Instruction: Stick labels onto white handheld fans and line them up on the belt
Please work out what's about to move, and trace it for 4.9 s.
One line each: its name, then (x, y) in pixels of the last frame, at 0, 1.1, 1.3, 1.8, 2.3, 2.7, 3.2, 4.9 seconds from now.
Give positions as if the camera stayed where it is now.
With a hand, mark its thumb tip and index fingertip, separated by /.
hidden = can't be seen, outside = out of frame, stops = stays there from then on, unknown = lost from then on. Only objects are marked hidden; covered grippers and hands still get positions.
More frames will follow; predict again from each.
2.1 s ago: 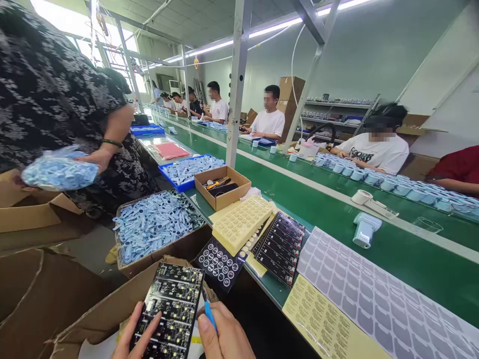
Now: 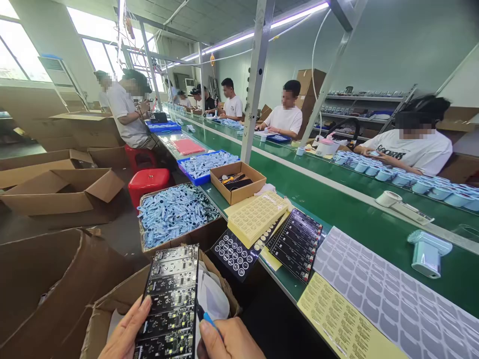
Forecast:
blue-handled flush cutters: hidden hidden hidden hidden (196, 339) (240, 312) (207, 346) hidden
black circuit board panel: hidden (163, 307) (153, 301) (145, 315) (135, 317) (176, 321) (162, 278) (175, 305)

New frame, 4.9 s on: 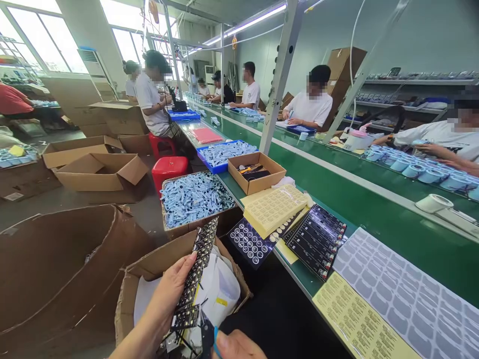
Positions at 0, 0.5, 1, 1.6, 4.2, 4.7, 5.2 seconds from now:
black circuit board panel: (193, 279) (183, 273) (186, 266) (185, 265) hidden hidden hidden
left hand: (202, 253)/(201, 264) (189, 253)/(186, 259) (184, 247)/(183, 249) (182, 247)/(181, 248) unknown

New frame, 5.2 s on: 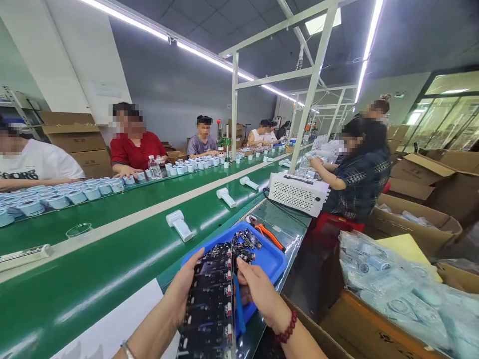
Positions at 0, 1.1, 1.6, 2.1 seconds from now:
blue-handled flush cutters: (238, 297) (242, 286) (243, 279) (245, 294)
black circuit board panel: (210, 304) (215, 275) (220, 262) (220, 263)
left hand: (211, 254)/(224, 268) (219, 243)/(215, 245) (218, 247)/(219, 253) (218, 242)/(214, 245)
right hand: (238, 254)/(244, 283) (236, 260)/(246, 288) (246, 246)/(249, 273) (237, 270)/(244, 303)

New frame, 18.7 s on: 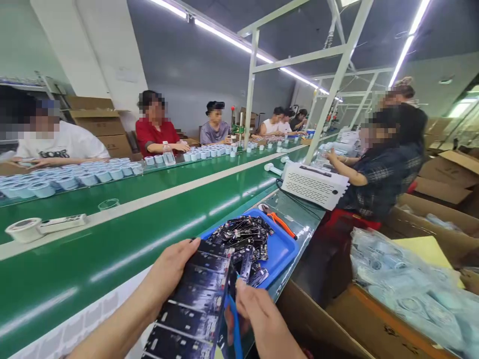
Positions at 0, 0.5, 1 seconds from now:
blue-handled flush cutters: (234, 309) (263, 253) (260, 274)
black circuit board panel: (193, 304) (230, 252) (234, 250)
left hand: (209, 242)/(203, 256) (241, 223)/(241, 232) (242, 223)/(244, 229)
right hand: (237, 278)/(234, 317) (265, 224)/(268, 250) (268, 238)/(264, 267)

